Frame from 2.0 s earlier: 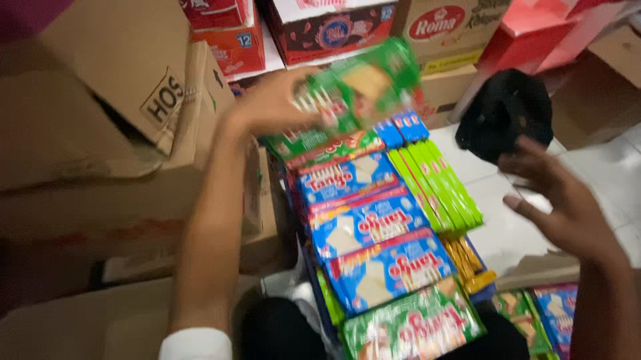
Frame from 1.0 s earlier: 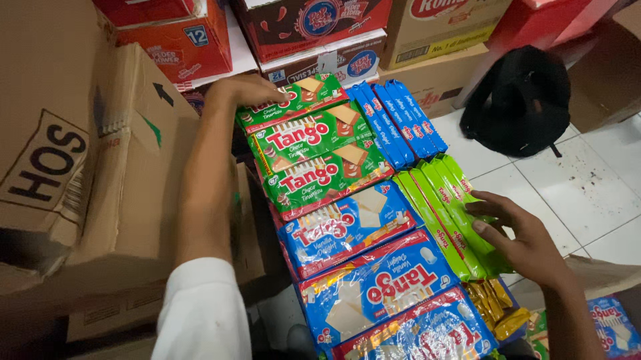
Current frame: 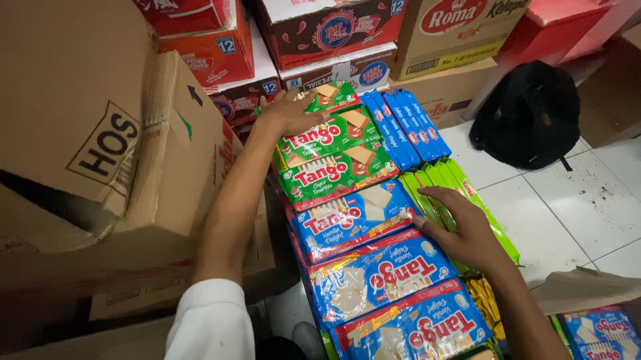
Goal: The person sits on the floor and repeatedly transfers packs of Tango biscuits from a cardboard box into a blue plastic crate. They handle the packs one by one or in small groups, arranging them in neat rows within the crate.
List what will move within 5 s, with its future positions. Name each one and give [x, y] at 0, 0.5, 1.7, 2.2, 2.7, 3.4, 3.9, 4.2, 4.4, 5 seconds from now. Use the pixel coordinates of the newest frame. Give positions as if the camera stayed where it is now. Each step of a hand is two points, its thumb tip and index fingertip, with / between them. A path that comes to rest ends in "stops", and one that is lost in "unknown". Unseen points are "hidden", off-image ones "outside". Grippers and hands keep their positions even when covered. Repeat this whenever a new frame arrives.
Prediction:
stack of dark green Tango packs: [311, 100] [313, 96] [316, 94] [315, 95] [307, 80] [420, 137] [421, 116] [390, 111] stops
left hand: [328, 117]/[316, 92] [319, 106]/[313, 91] [319, 119]/[304, 89] [313, 121]/[304, 87] [304, 108]/[292, 64] [390, 165]/[414, 95] [378, 162]/[353, 119] [379, 160]/[353, 125] stops
right hand: [420, 221]/[420, 186] [428, 218]/[428, 184] [442, 208]/[444, 181] [439, 207]/[442, 179] [441, 205]/[443, 183] [481, 135]/[465, 111] [444, 124]/[446, 132] [411, 128]/[418, 123] [406, 125]/[411, 122] [391, 132]/[414, 108]

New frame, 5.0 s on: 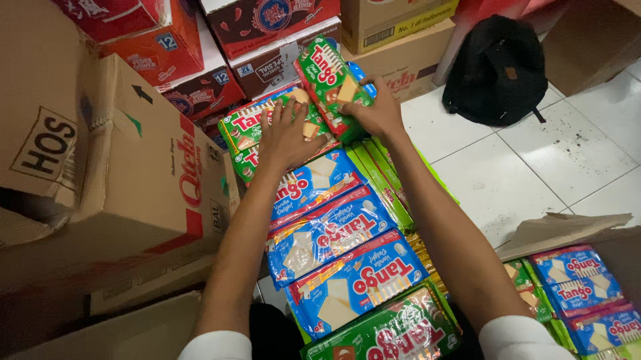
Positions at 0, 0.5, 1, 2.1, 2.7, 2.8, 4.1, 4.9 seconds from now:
stack of dark green Tango packs: [333, 85] [343, 74] [334, 82] [304, 80] stops
stack of dark green Tango packs: hidden hidden hidden [511, 309] [511, 309] [511, 309] [507, 310] [530, 321]
left hand: [329, 137]/[305, 107] [330, 137]/[306, 107] [327, 137]/[308, 107] outside outside outside outside outside
right hand: [339, 108]/[359, 82] [345, 117]/[358, 84] [336, 132]/[347, 98] [595, 352]/[585, 353] [506, 322]/[512, 335] [493, 311]/[498, 323] [487, 303]/[504, 331] [497, 314]/[533, 322]

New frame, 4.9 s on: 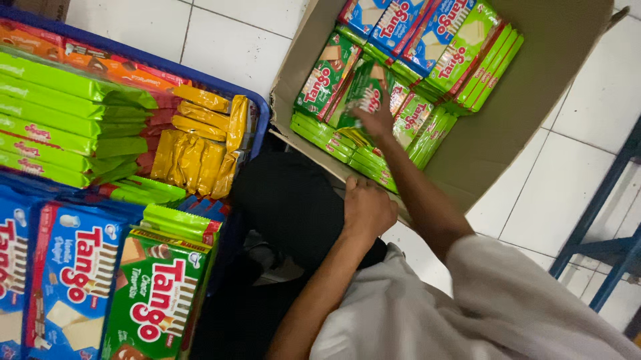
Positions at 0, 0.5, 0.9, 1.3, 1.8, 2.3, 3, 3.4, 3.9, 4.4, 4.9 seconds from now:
stack of dark green Tango packs: [366, 95] [331, 164] outside outside outside outside outside stops
left hand: [391, 199]/[380, 199] [342, 226]/[256, 142] outside outside outside outside [35, 21]/outside [390, 157]/[383, 124] [367, 185]/[354, 177] [359, 184]/[352, 189] [363, 182]/[355, 184]
right hand: [342, 110]/[377, 87] [374, 215]/[363, 102] [205, 187]/[153, 24] outside outside outside [270, 19]/outside [382, 129]/[384, 125] [335, 113]/[346, 108] [319, 84]/[335, 94] [322, 88]/[337, 95]

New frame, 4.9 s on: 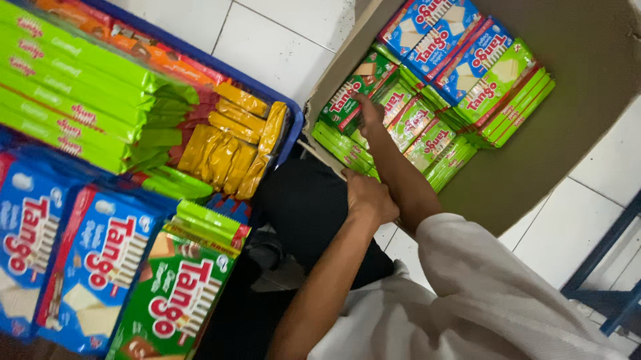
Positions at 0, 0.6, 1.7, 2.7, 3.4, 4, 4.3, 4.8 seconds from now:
stack of dark green Tango packs: [359, 90] [375, 142] outside outside stops
left hand: [386, 198]/[375, 197] [402, 186]/[407, 155] outside/[6, 65] [137, 240]/[128, 166] [372, 214]/[369, 217] [389, 218]/[380, 206] [393, 213]/[380, 205] [394, 216]/[382, 204]
right hand: [353, 98]/[365, 107] [410, 143]/[440, 72] [316, 141]/[326, 73] [386, 131]/[391, 118] [390, 154]/[399, 151] [452, 83]/[430, 94] [449, 88]/[430, 105] [469, 114]/[512, 118]

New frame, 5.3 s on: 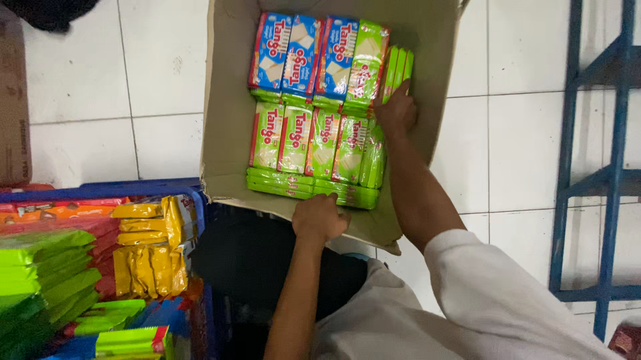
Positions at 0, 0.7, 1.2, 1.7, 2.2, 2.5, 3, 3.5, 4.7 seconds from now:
stack of lime green Tango packs: [396, 80] [313, 171] outside outside outside outside outside outside outside
left hand: [344, 214]/[334, 195] [287, 192]/[274, 162] outside outside outside outside outside outside [340, 205]/[325, 195]
right hand: [377, 99]/[408, 81] [342, 168]/[328, 134] outside/[60, 287] outside outside outside outside [119, 147]/[119, 149] [353, 97]/[373, 100]

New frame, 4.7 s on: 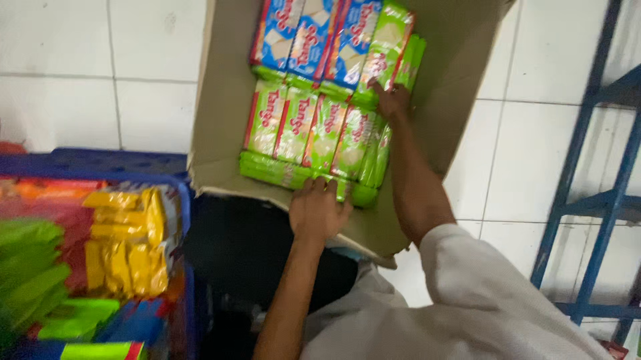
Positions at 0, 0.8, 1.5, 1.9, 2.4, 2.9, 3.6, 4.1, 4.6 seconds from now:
stack of lime green Tango packs: [384, 55] [384, 56] [323, 137] [153, 213] outside outside outside outside outside
left hand: [350, 202]/[333, 188] [352, 199]/[336, 184] [290, 218]/[255, 151] [130, 345]/outside outside outside [10, 319]/outside outside [177, 323]/[140, 312]
right hand: [371, 81]/[390, 86] [374, 80]/[387, 86] [352, 204]/[345, 159] [221, 235]/[228, 198] [126, 247]/[95, 222] [139, 230]/[115, 211] [106, 257]/[78, 233] [76, 276]/[32, 256] [74, 292]/outside

